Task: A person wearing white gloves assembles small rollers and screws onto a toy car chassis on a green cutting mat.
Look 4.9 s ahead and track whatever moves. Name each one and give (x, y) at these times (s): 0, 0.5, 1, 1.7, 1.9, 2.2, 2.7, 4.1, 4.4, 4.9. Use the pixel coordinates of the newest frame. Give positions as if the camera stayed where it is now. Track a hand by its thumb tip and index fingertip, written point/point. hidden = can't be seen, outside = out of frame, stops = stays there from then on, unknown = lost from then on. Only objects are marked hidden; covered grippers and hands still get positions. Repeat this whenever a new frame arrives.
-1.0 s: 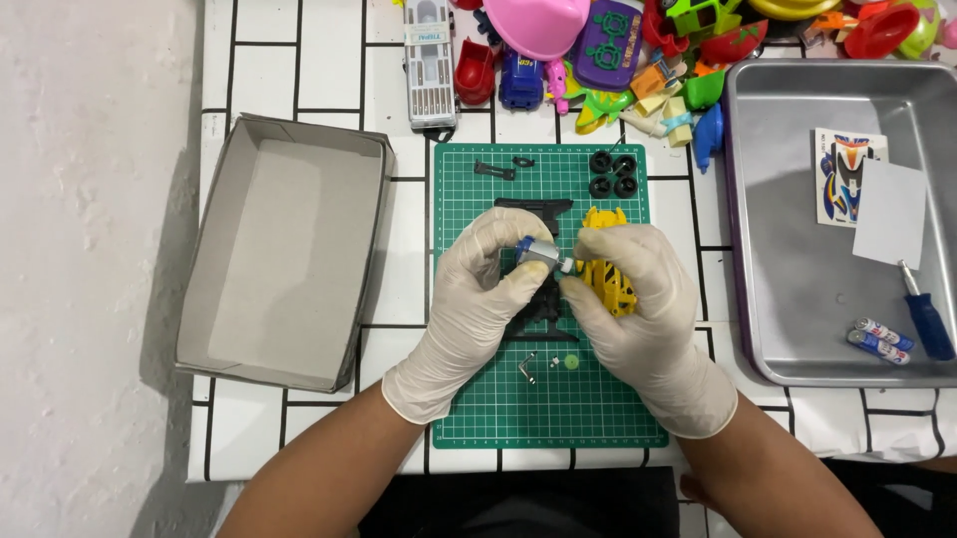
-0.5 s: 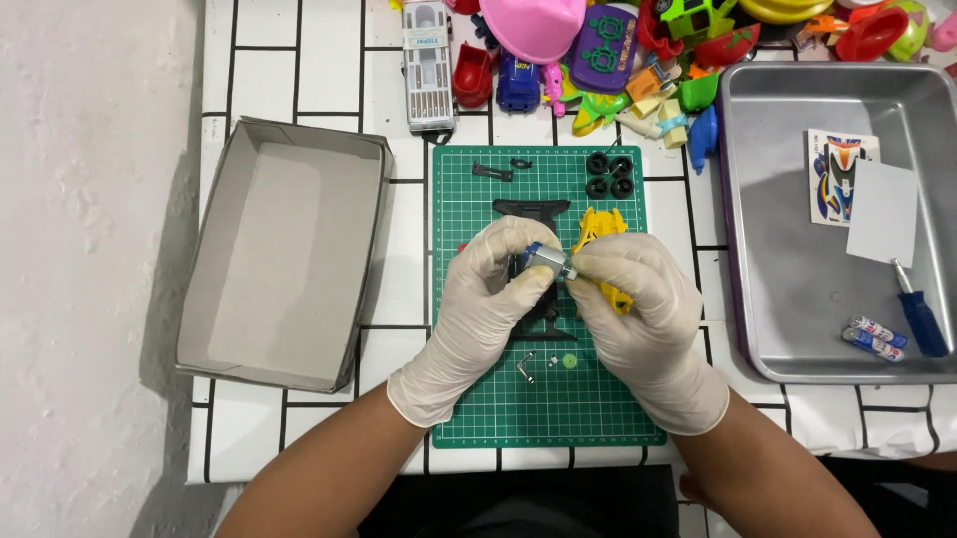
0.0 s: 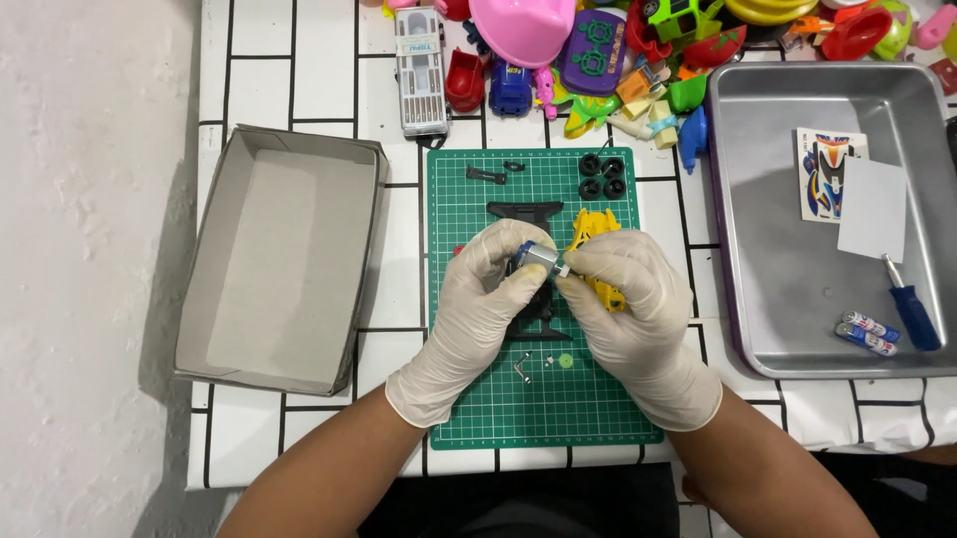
small silver motor with blue end cap: (538, 259) (531, 254) (549, 269) (573, 259) (598, 275) (614, 309) (604, 361) hidden hidden (596, 353)
tiny silver metal piece: (547, 360) (547, 360) (547, 360) (547, 360) (547, 360) (547, 360) (547, 360) (547, 360) (551, 339) (558, 302)
left hand: (556, 260)/(553, 257) (549, 257)/(545, 245) (566, 275)/(552, 261) (569, 282)/(552, 237) (557, 271)/(553, 235) (514, 245)/(530, 223) (497, 237)/(512, 219) (481, 236)/(498, 216) (478, 236)/(495, 217) (519, 255)/(530, 235)
right hand: (557, 271)/(569, 258) (552, 275)/(568, 265) (577, 263)/(571, 249) (580, 279)/(578, 249) (596, 293)/(598, 262) (616, 324)/(615, 299) (611, 369)/(602, 353) (576, 366)/(575, 350) (551, 359)/(552, 353) (563, 272)/(562, 269)

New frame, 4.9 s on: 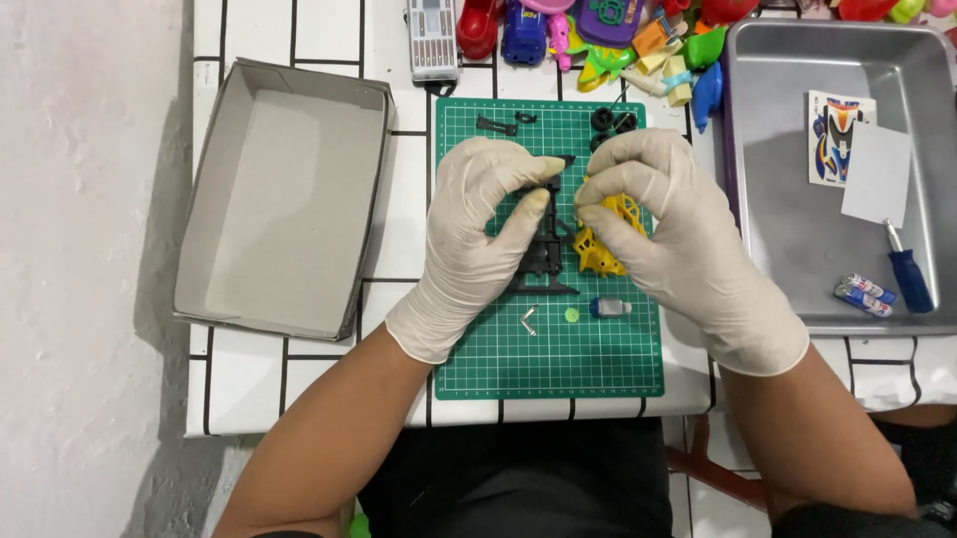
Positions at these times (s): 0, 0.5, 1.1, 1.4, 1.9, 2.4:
tiny silver metal piece: (570, 250) (580, 206) (575, 201) (570, 202) stops
left hand: (542, 185)/(553, 164) (579, 207)/(577, 182) (565, 191)/(561, 182) (567, 196)/(566, 185) (556, 189)/(562, 164) (560, 195)/(560, 162)
right hand: (581, 211)/(581, 206) (587, 180)/(593, 182) (578, 190)/(591, 184) (564, 192)/(578, 194) (573, 198)/(576, 199) (564, 203)/(579, 195)

